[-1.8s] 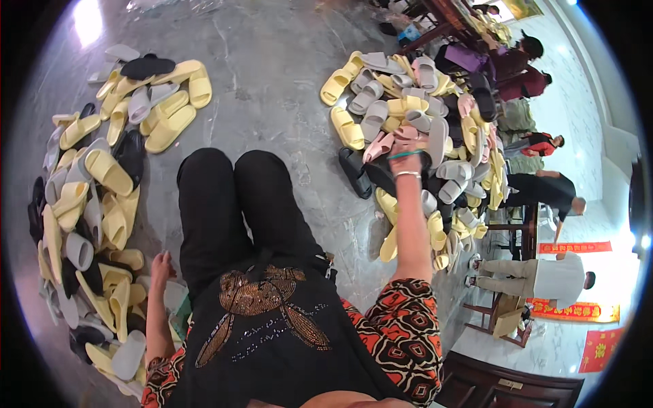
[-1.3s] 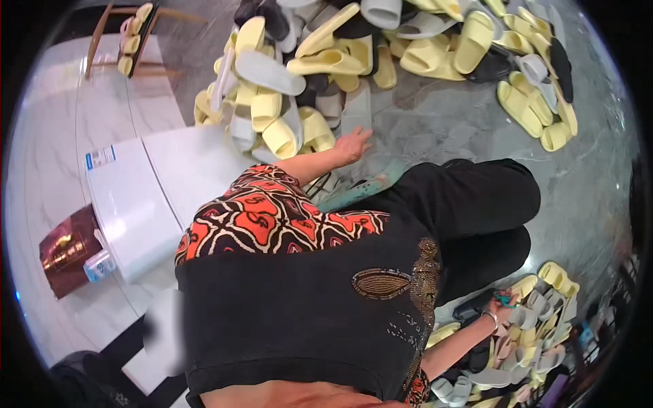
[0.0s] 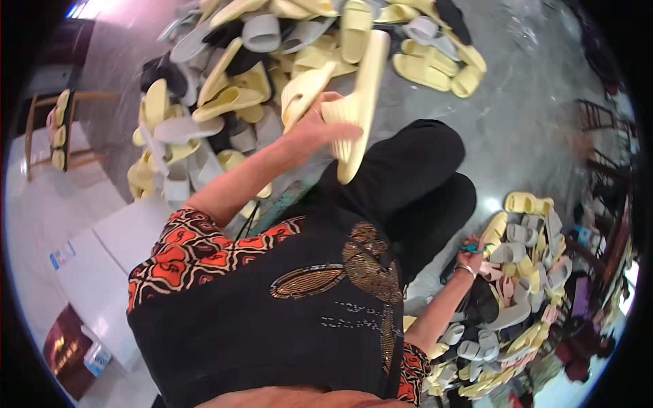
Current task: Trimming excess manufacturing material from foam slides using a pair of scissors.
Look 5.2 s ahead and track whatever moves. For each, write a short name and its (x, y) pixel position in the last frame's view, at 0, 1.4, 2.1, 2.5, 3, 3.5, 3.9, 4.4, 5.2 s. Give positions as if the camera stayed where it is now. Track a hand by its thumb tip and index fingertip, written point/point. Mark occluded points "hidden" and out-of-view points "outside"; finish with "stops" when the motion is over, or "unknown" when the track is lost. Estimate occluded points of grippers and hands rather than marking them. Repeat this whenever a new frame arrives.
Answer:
teal-handled scissors: (470, 247) (506, 252) (515, 250) (496, 301) (436, 249) (445, 243) (439, 270) (460, 249) (462, 213)
yellow foam slide: (306, 94) (394, 239) (403, 120) (434, 188) (439, 163) (439, 164) (433, 166) (433, 165) (410, 135)
yellow foam slide: (359, 107) (445, 182) (500, 220) (463, 281) (422, 254) (425, 225) (431, 230) (439, 218) (427, 175)
left hand: (351, 127)/(346, 105) (355, 233)/(393, 210) (345, 133)/(379, 72) (403, 162)/(449, 156) (430, 143)/(458, 145) (455, 145)/(458, 142) (449, 125)/(451, 122) (442, 121)/(444, 126) (394, 104)/(399, 95)
right hand: (483, 236)/(477, 236) (500, 256)/(501, 232) (500, 241)/(519, 234) (477, 293)/(492, 275) (437, 258)/(433, 238) (440, 239)/(454, 229) (444, 262)/(447, 257) (469, 241)/(473, 232) (462, 210)/(454, 194)

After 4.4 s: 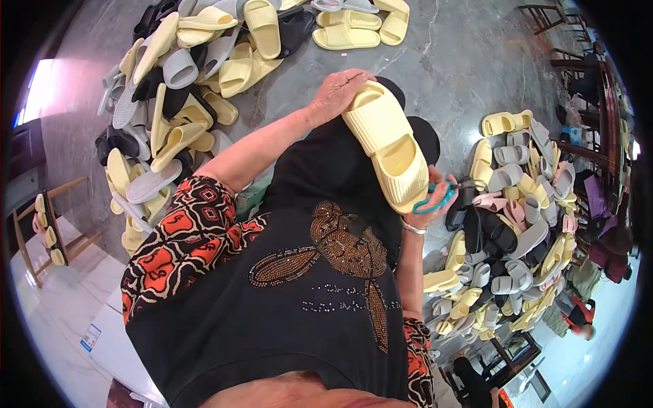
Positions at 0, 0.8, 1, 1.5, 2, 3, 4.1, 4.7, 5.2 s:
teal-handled scissors: (441, 196) (425, 159) (395, 145) (559, 248) (467, 209) (464, 205) (414, 196) (434, 191) (434, 184)
yellow foam slide: (377, 122) (338, 103) (320, 104) (593, 236) hidden hidden hidden hidden hidden
yellow foam slide: (401, 173) (371, 135) (351, 138) (604, 238) hidden hidden hidden hidden hidden
yellow foam slide: (178, 145) (178, 145) (178, 145) (178, 145) (178, 145) (201, 114) (366, 143) (374, 146) (380, 146)
yellow foam slide: (159, 117) (159, 117) (159, 117) (159, 117) (159, 117) (186, 62) (429, 149) (428, 141) (435, 145)
left hand: (368, 76)/(375, 80) (314, 81)/(317, 70) (298, 76)/(306, 72) (244, 87)/(250, 89) (234, 126)/(232, 131) (170, 123)/(175, 120) (377, 122)/(366, 123) (384, 129)/(379, 123) (389, 131)/(384, 123)
right hand: (446, 185)/(449, 175) (420, 156)/(410, 143) (385, 146)/(390, 137) (569, 248)/(567, 236) (479, 195)/(469, 196) (474, 190)/(465, 191) (413, 199)/(398, 187) (443, 181)/(415, 194) (434, 179)/(415, 189)

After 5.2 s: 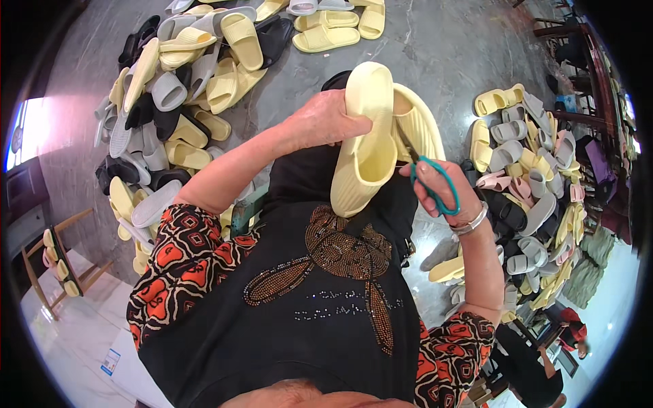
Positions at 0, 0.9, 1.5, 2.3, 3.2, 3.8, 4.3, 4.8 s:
teal-handled scissors: (423, 168) (420, 86) (498, 158) (504, 188) (461, 179) (468, 229) (484, 173) (445, 136)
yellow foam slide: (364, 140) (232, 38) (305, 64) (333, 113) (318, 121) (358, 124) (352, 121) (371, 157)
yellow foam slide: (416, 128) (402, 104) (461, 121) (442, 209) (399, 229) (415, 259) (453, 115) (415, 82)
left hand: (369, 122)/(365, 116) (199, 54)/(214, 48) (272, 57)/(283, 60) (335, 73)/(345, 78) (334, 82)/(342, 90) (355, 72)/(364, 78) (377, 94)/(375, 93) (397, 137)/(405, 94)
right hand: (422, 163)/(406, 177) (411, 92)/(427, 91) (485, 153)/(500, 147) (486, 202)/(489, 171) (460, 192)/(443, 165) (468, 255)/(468, 221) (476, 166)/(480, 151) (425, 131)/(447, 126)

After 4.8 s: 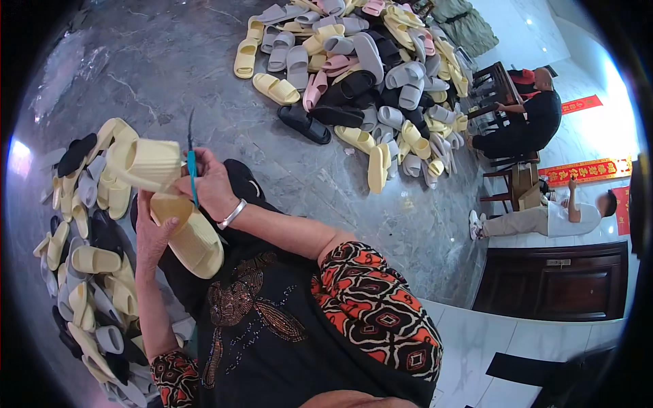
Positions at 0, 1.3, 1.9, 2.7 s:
teal-handled scissors: (192, 163) (278, 70) (161, 114) (171, 183)
yellow foam slide: (190, 235) (175, 222) (183, 237) (202, 254)
yellow foam slide: (148, 165) (227, 145) (175, 177) (181, 215)
left hand: (175, 212)/(148, 185) (166, 233)/(141, 210) (201, 269)/(172, 240) (201, 246)/(174, 222)
right hand: (177, 184)/(186, 156) (256, 93)/(255, 81) (154, 135)/(144, 116) (167, 204)/(156, 178)

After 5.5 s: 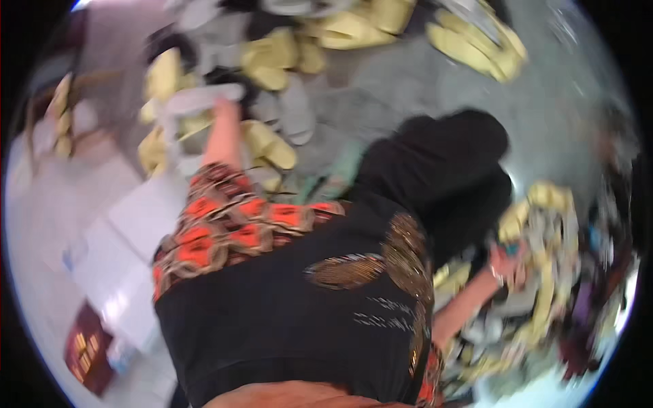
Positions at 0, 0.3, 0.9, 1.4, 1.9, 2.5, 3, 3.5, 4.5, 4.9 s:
teal-handled scissors: (507, 248) (487, 264) (486, 252) (480, 294) (431, 269) (433, 256) (471, 262) (448, 208) (508, 328) (502, 324)
light gray foam slide: (202, 99) (245, 57) (483, 82) (426, 202) (410, 171) (400, 169) (381, 160) (386, 14) (452, 196) (450, 200)
light gray foam slide: (175, 143) (175, 143) (175, 143) (175, 143) (175, 143) (175, 143) (175, 143) (481, 219) (517, 290) (511, 272)
left hand: (230, 91)/(226, 80) (271, 73)/(271, 70) (427, 90)/(438, 73) (412, 147)/(425, 165) (389, 117)/(406, 132) (369, 113)/(389, 127) (355, 105)/(372, 111) (378, 51)/(375, 27) (476, 171)/(487, 175) (464, 189)/(471, 180)
right hand: (521, 241)/(519, 236) (499, 258)/(496, 258) (487, 249)/(495, 248) (485, 289)/(493, 277) (418, 280)/(430, 254) (420, 261)/(429, 241) (448, 272)/(462, 240) (441, 216)/(468, 201) (515, 316)/(518, 327) (506, 315)/(515, 320)

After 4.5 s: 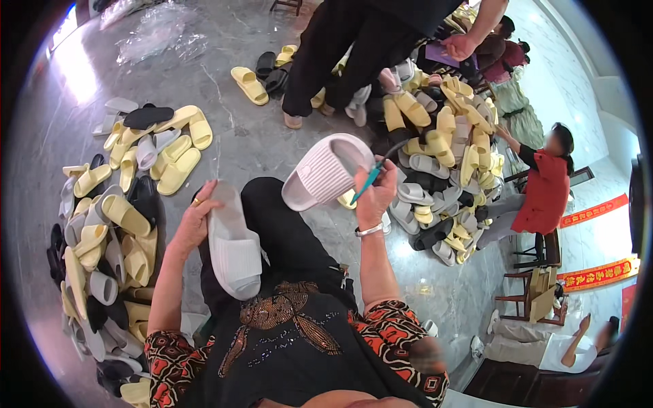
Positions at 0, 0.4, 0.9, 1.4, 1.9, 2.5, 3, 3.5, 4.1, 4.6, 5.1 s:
teal-handled scissors: (371, 175) (375, 177) (350, 157) (308, 227) (291, 209) (281, 227) (289, 211) (261, 260) (266, 263) (276, 258) (273, 259)
light gray foam slide: (234, 242) (238, 244) (260, 246) (241, 279) (243, 274) (228, 291) (208, 283) (169, 287) (186, 302) (152, 152) (181, 221)
light gray foam slide: (329, 171) (318, 173) (296, 184) (266, 235) (273, 235) (257, 254) (223, 233) (178, 289) (191, 295) (149, 144) (177, 211)
left hand: (215, 215)/(217, 206) (226, 232)/(225, 219) (247, 229)/(259, 217) (235, 253)/(254, 235) (235, 254)/(255, 236) (239, 279)/(242, 246) (200, 268)/(206, 254) (164, 288)/(169, 281) (180, 304)/(184, 297) (160, 160)/(157, 165) (183, 235)/(172, 237)
right hand: (358, 170)/(373, 162) (366, 174)/(372, 162) (340, 147)/(341, 143) (292, 224)/(299, 212) (279, 202)/(279, 192) (268, 236)/(265, 224) (281, 205)/(273, 209) (258, 272)/(257, 261) (262, 276)/(260, 263) (272, 272)/(265, 259) (272, 272)/(262, 256)

